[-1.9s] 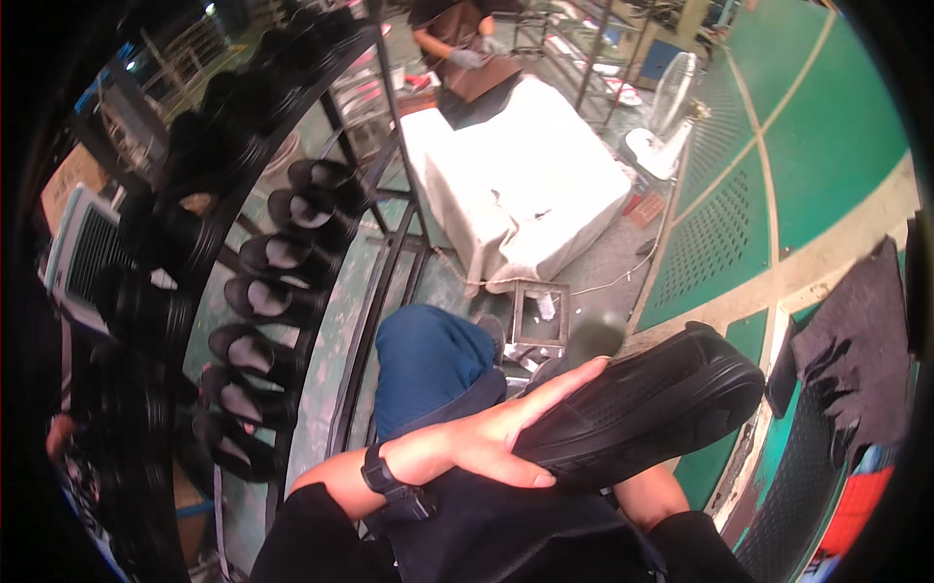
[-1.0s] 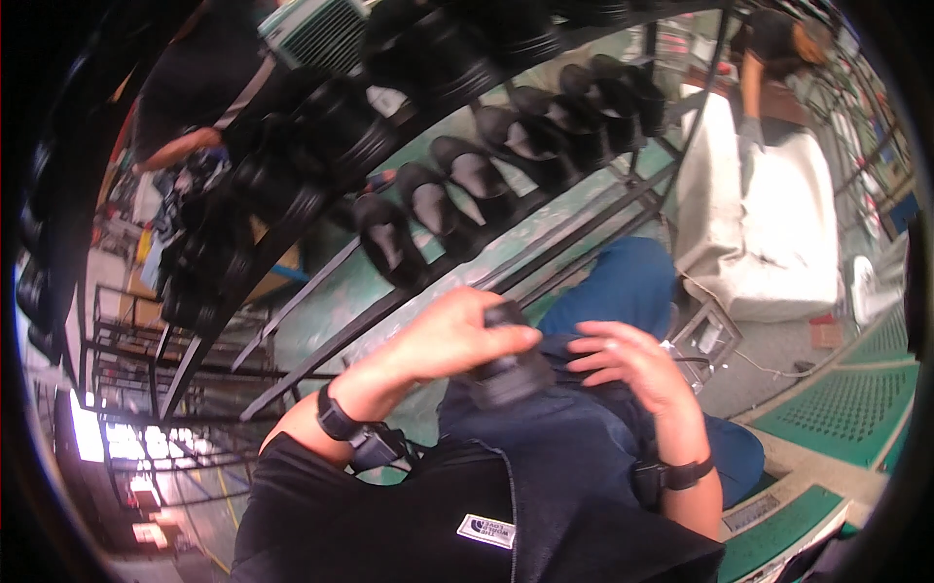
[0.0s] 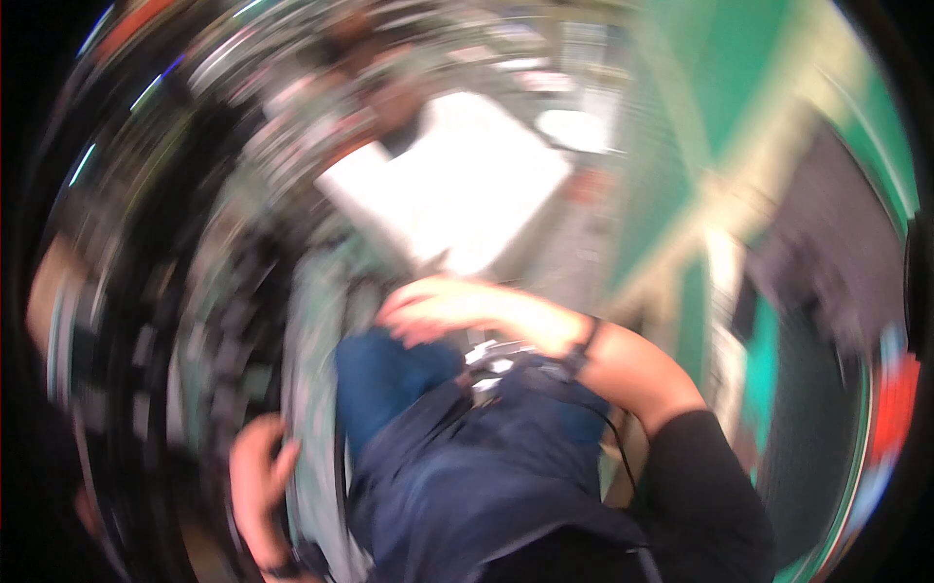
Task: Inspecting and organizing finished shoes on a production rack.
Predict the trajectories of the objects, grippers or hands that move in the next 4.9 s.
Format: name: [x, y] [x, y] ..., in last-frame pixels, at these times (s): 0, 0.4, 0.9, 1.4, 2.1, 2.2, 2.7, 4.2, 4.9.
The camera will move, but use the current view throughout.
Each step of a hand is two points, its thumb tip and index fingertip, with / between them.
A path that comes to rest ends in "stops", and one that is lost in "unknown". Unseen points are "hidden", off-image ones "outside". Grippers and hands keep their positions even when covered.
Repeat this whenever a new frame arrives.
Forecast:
black slip-on shoe: hidden [872, 357] hidden hidden [795, 373] [639, 368] [491, 379] [450, 399] [463, 382]
green plastic shoe last: hidden hidden hidden hidden [859, 280] [669, 288] hidden hidden hidden
left hand: [297, 450]/[283, 430] [380, 327]/[366, 325] [392, 330]/[385, 329] [386, 335]/[380, 336] [569, 430]/[612, 303] [538, 492]/[596, 347] [471, 387]/[483, 368] [477, 337]/[495, 334] [438, 389]/[480, 394]
right hand: [394, 318]/[387, 322] [796, 246]/[776, 243] [858, 328]/[861, 313] [829, 349]/[845, 324] unknown

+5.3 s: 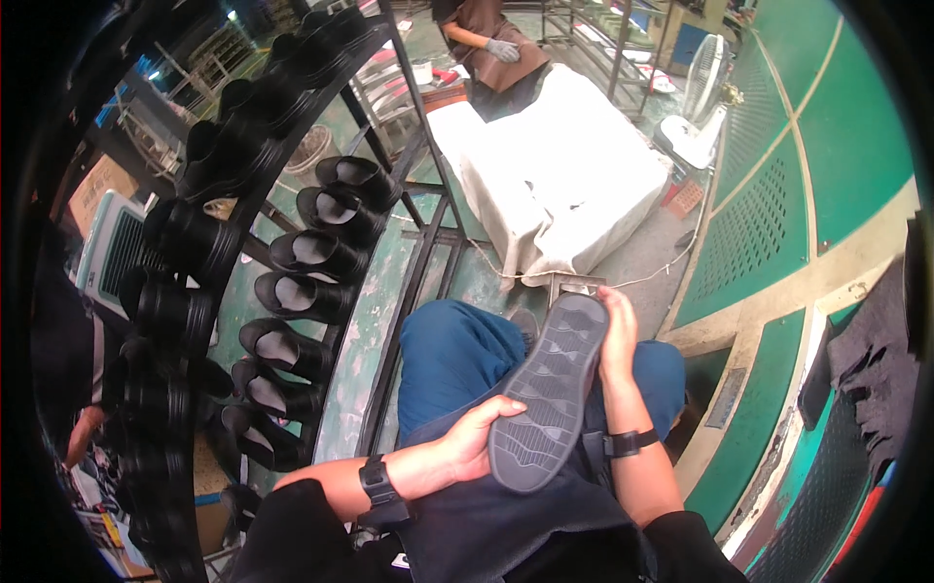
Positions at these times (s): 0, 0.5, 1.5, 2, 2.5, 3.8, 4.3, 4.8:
black slip-on shoe: [549, 394] [640, 411] [322, 516] [257, 472] stops
left hand: [522, 406]/[550, 403] [543, 478]/[593, 372] [327, 494]/[305, 499] [291, 501]/[275, 486] [313, 443]/[306, 435] [482, 305]/[465, 304] [468, 311]/[467, 309] [510, 312]/[511, 308]
right hand: [616, 296]/[600, 289] [635, 283]/[608, 282] [542, 344]/[523, 339] [505, 400]/[492, 396] [500, 394]/[487, 387] [878, 340]/[886, 347] [873, 348]/[883, 349] [857, 418]/[872, 414]

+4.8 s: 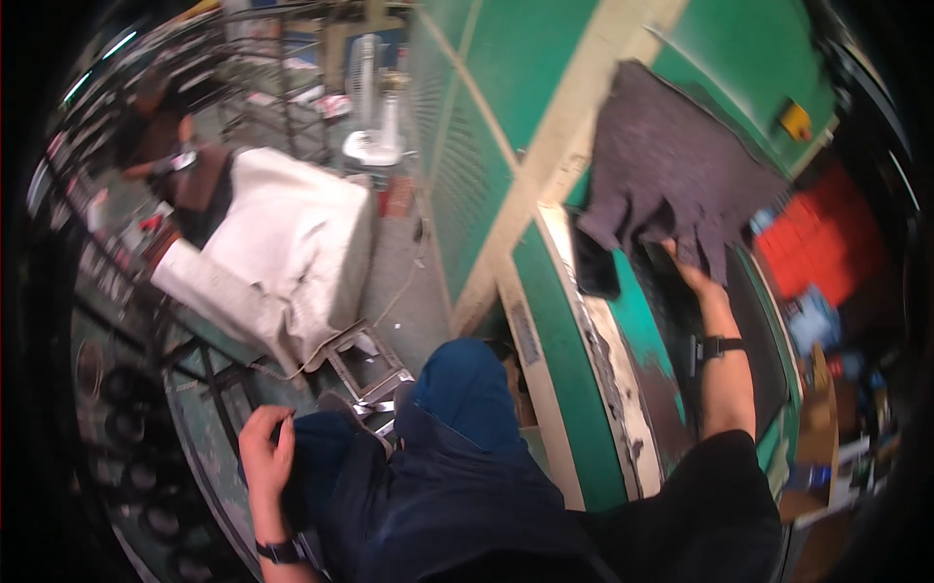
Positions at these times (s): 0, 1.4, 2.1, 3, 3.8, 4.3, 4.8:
black slip-on shoe: hidden [405, 459] [406, 458] [379, 472] [377, 457] stops
left hand: [286, 423]/[286, 419] [359, 465]/[361, 455] [360, 389]/[367, 386] [354, 405]/[372, 401] [339, 476]/[376, 456] [344, 487]/[379, 468] [342, 485]/[369, 466]
right hand: [669, 242]/[683, 226] [392, 371]/[382, 383] [386, 378]/[374, 394] [360, 412]/[351, 420] [362, 358]/[349, 377] [352, 369]/[345, 386] [371, 354]/[353, 367]

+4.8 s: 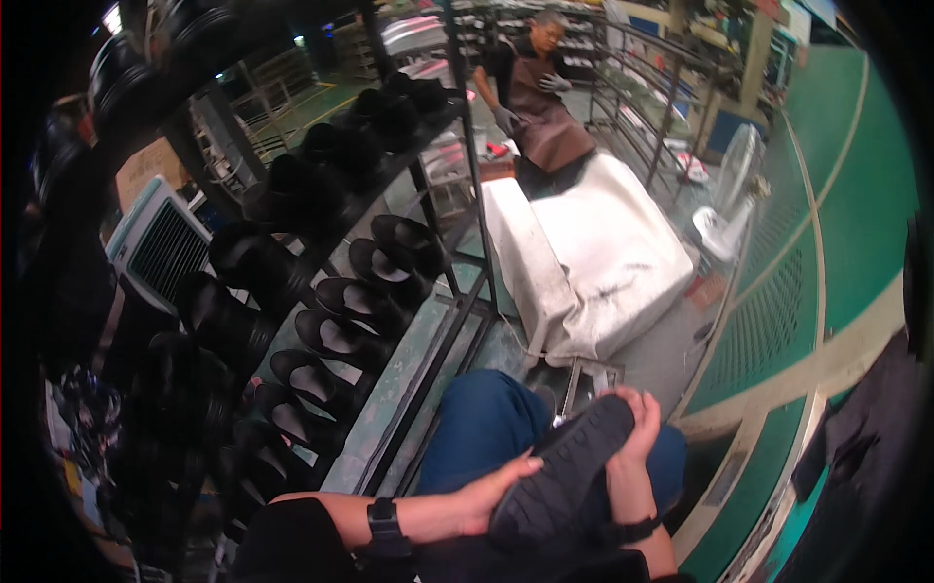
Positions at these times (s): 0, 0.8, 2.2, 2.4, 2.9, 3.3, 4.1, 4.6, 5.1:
black slip-on shoe: [563, 469] [590, 471] [237, 551] [238, 551] [232, 563] [237, 575] hidden hidden hidden
green plastic shoe last: hidden [669, 227] [375, 532] [375, 532] hidden hidden hidden hidden hidden
left hand: [538, 463]/[560, 468] [497, 537]/[523, 428] [273, 569]/[262, 564] [272, 568]/[260, 564] [233, 544]/[231, 550] [338, 474]/[331, 475] [512, 382]/[488, 392] [533, 387]/[510, 395] [546, 393]/[529, 394]
right hand: [638, 398]/[618, 395] [614, 326]/[599, 331] [538, 433]/[525, 431] [530, 442]/[520, 439] [532, 439]/[522, 437] [520, 437]/[506, 430] unknown

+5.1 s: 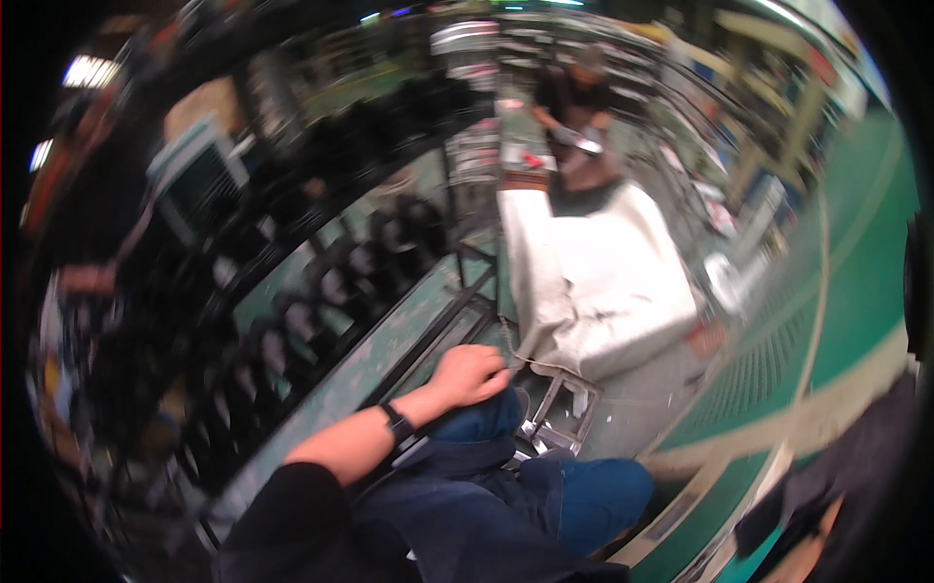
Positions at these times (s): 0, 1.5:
left hand: [507, 376]/[492, 374] [541, 489]/[593, 436]
right hand: [825, 471]/[841, 462] [696, 485]/[681, 449]

